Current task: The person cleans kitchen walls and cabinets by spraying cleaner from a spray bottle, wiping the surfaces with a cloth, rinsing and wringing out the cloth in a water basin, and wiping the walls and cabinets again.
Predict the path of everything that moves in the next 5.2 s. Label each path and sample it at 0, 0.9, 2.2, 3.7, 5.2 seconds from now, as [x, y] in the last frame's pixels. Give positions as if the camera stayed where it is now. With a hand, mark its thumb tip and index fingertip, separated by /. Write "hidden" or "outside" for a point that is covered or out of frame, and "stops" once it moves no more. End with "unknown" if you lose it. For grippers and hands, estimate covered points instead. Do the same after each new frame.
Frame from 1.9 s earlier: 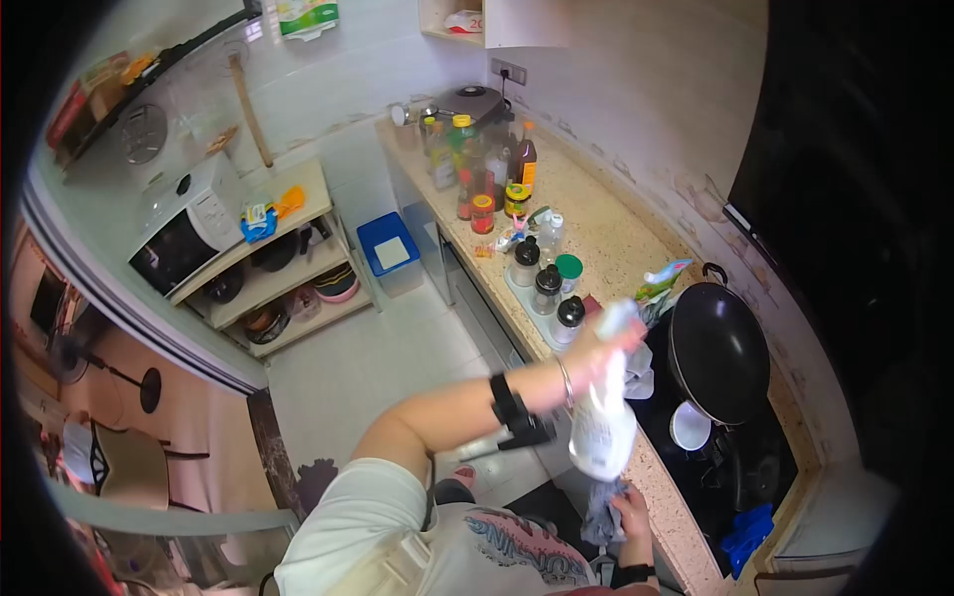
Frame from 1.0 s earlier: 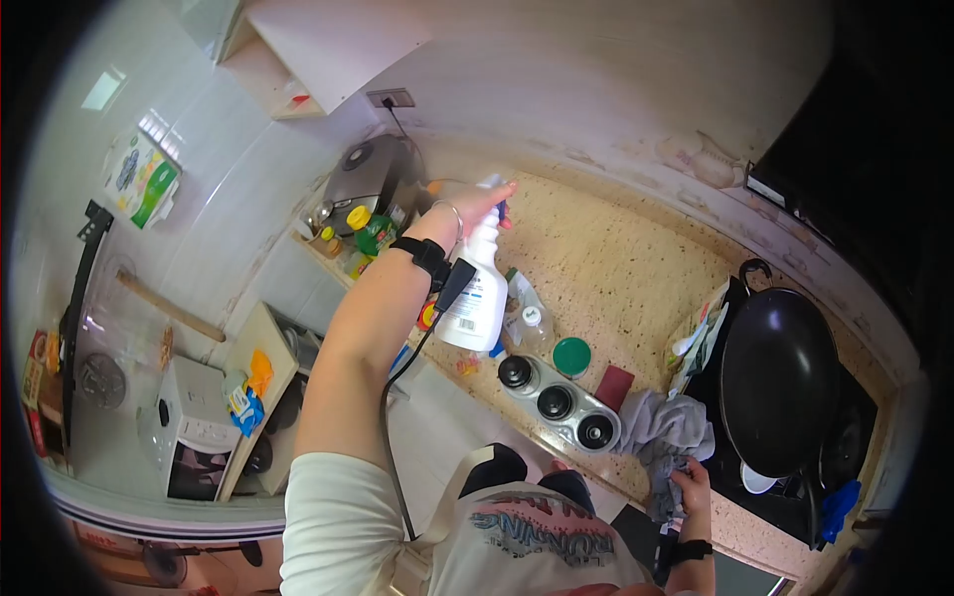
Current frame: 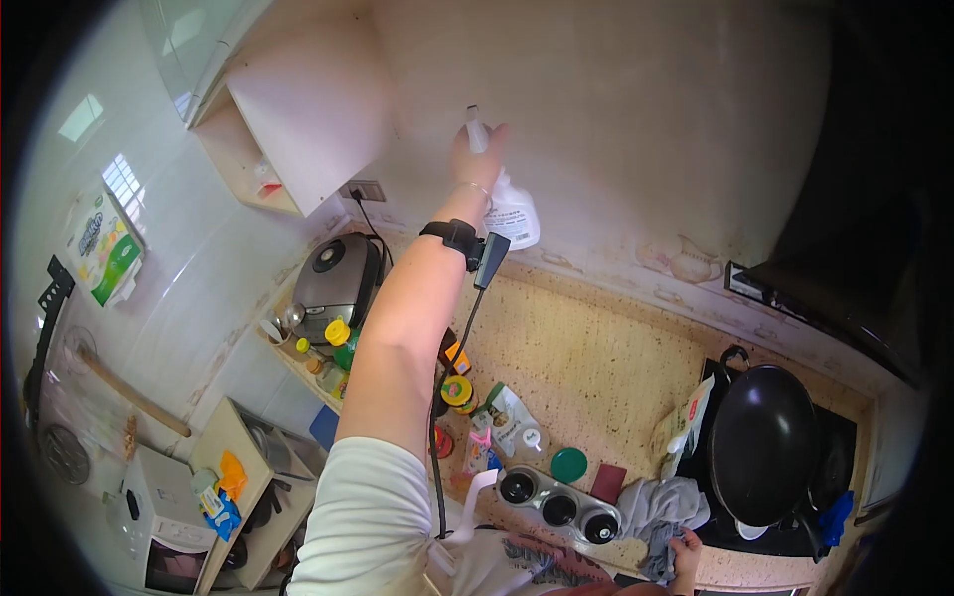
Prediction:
white spray bottle: [508, 201] [587, 249] [588, 344] [618, 428] [542, 331]
left hand: [506, 127]/[492, 134] [594, 163]/[577, 169] [623, 283]/[603, 266] [418, 462]/[416, 442] [387, 440]/[387, 426]
right hand: [671, 542]/[676, 528] [669, 541]/[675, 528] [669, 547]/[684, 517] [585, 397]/[585, 383] [513, 309]/[514, 297]

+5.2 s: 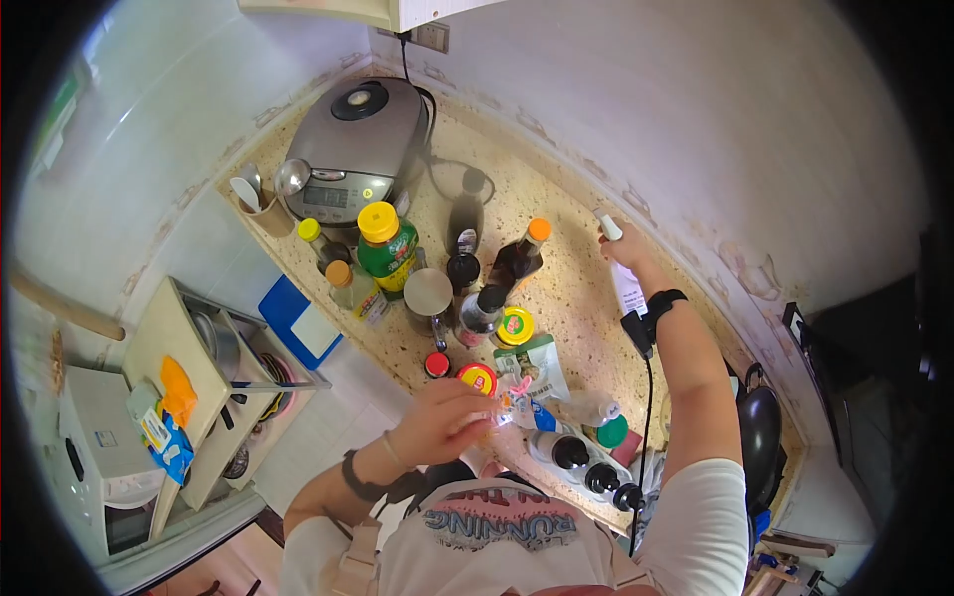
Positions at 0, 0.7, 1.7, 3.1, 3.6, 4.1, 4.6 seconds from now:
white spray bottle: [628, 286] [673, 343] [715, 396] [735, 397] [728, 413] [679, 425] [700, 422]
left hand: [485, 423]/[494, 407] [369, 393]/[368, 389] [414, 408]/[415, 404] [445, 435]/[444, 429] [504, 518]/[502, 516] [507, 520]/[506, 515] [477, 525]/[476, 519]
right hand: [603, 249]/[604, 234] [662, 312]/[664, 304] [733, 349]/[737, 344] [786, 374]/[783, 374] [782, 369]/[772, 352] [669, 400]/[674, 381] [711, 376]/[713, 358]

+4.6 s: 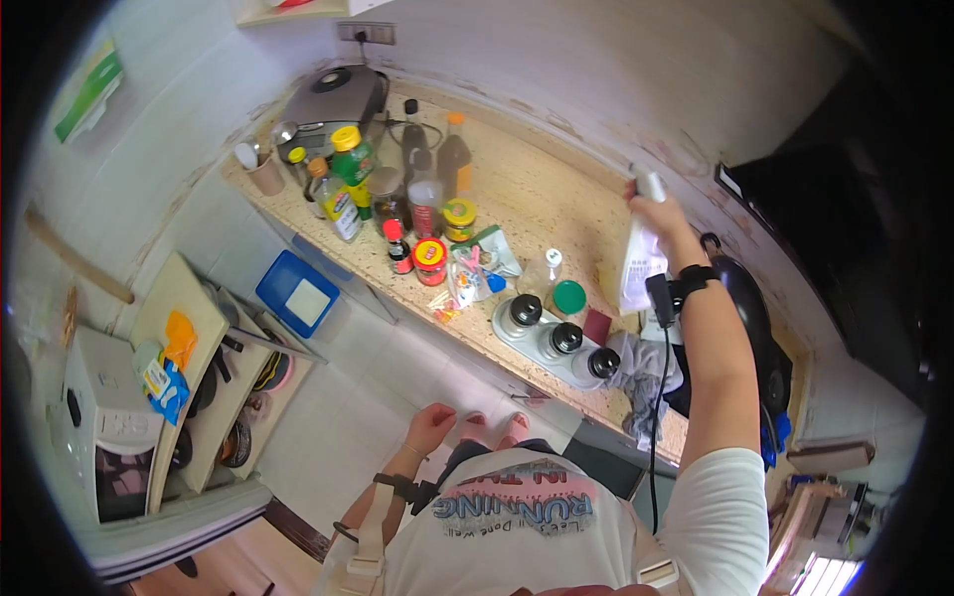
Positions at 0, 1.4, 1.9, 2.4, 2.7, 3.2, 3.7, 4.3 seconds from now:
white spray bottle: [642, 253] [783, 445] stops
blue-gray cleaning cloth: [641, 416] [641, 416] [641, 416] [641, 416] [641, 416] [641, 416] [684, 439] [713, 448]
yellow and white food packets: [623, 276] [605, 266] [620, 265] [624, 262] [626, 261] [635, 264] [634, 336] [647, 331]
left hand: [454, 421]/[454, 415] [648, 305]/[635, 280] [646, 299]/[637, 285] unknown
right hand: [631, 202]/[629, 188] [801, 435]/[810, 436] [769, 476]/[779, 475] unknown

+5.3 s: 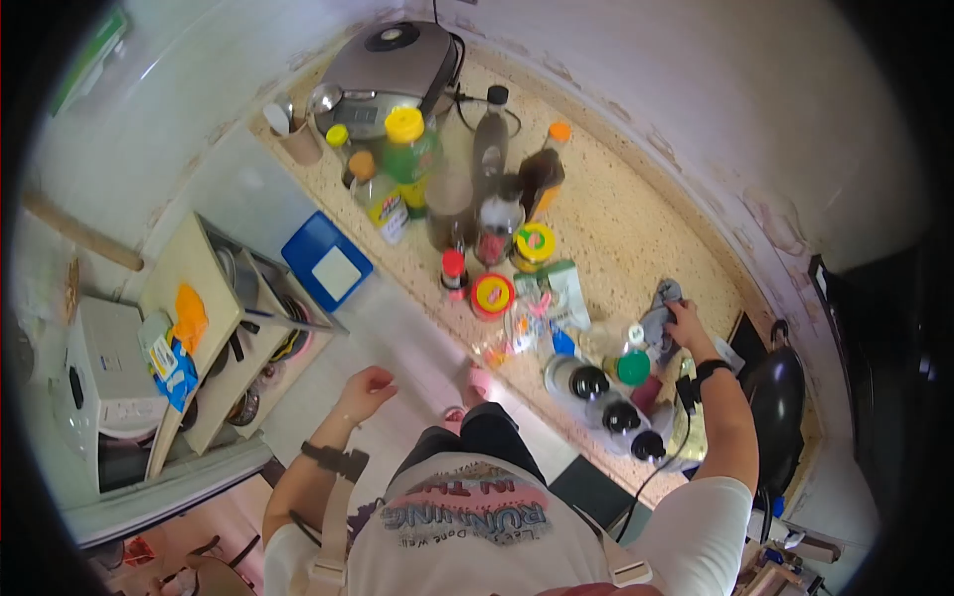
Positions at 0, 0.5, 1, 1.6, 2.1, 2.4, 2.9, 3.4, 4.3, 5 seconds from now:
blue-gray cleaning cloth: [660, 316] [564, 176] [713, 288] [552, 121] [537, 134] [534, 150] [538, 122] [512, 139] [643, 196] [603, 165]
left hand: [394, 389]/[390, 381] [373, 283]/[358, 276] [386, 264]/[379, 278] [387, 267]/[385, 276] [383, 274]/[384, 283] [384, 272]/[385, 281] [385, 278]/[384, 284] [386, 278]/[381, 286] [383, 266]/[383, 272] [380, 267]/[378, 269]
right hand: [666, 328]/[667, 300] [556, 208]/[545, 181] [703, 290]/[709, 272] [548, 137]/[531, 114] [534, 151]/[512, 137] [539, 162]/[515, 147] [532, 126]/[518, 109] [511, 150]/[491, 140] [639, 206]/[645, 196] [595, 169]/[600, 151]

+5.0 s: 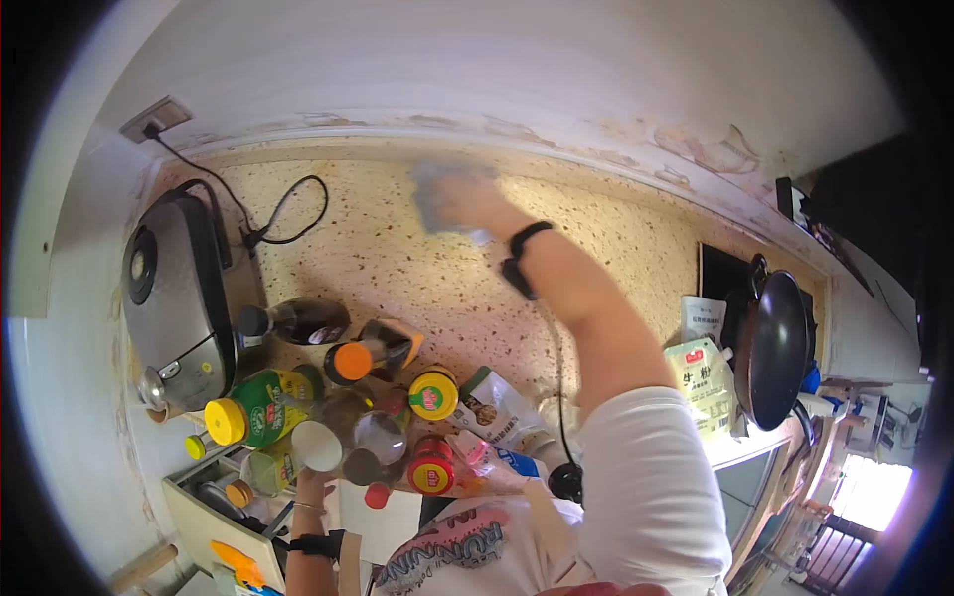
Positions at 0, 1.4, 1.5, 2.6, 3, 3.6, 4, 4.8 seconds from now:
blue-gray cleaning cloth: [452, 195] [374, 161] [394, 160] [595, 3] [320, 4] hidden hidden hidden
left hand: [325, 465]/[325, 461] [323, 463]/[331, 465] [325, 464]/[331, 463] [326, 462]/[329, 463] [327, 461]/[324, 456] [338, 455]/[319, 456] [329, 447]/[317, 442] [329, 445]/[333, 440]
right hand: [445, 217]/[437, 186] [399, 145]/[399, 141] [437, 128]/[434, 127] [622, 7]/outside [328, 16]/[292, 8] unknown

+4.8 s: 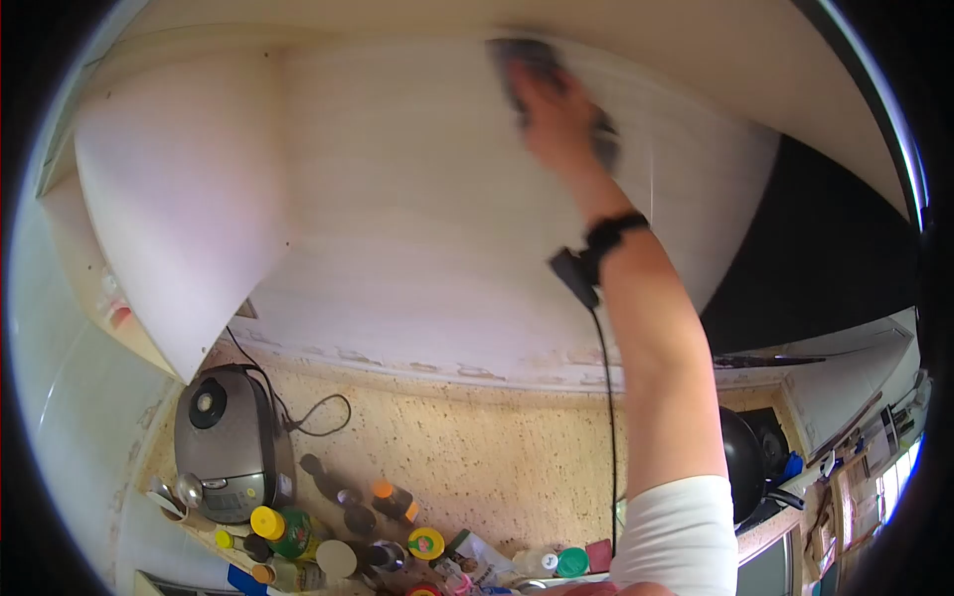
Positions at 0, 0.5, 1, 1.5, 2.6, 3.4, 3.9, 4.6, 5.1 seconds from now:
blue-gray cleaning cloth: [549, 95] [742, 169] [670, 147] [775, 142] [825, 173] [708, 115] [462, 48] [124, 149] [232, 218]
left hand: [328, 595]/[331, 595] outside outside outside outside outside/[316, 593] outside outside/[311, 590] outside
right hand: [534, 115]/[516, 74] [725, 168]/[751, 142] [659, 149]/[669, 116] [773, 141]/[769, 126] [816, 152]/[802, 137] [708, 68]/[698, 65] [475, 41]/[473, 39] [109, 134]/[127, 85] [224, 206]/[236, 166]

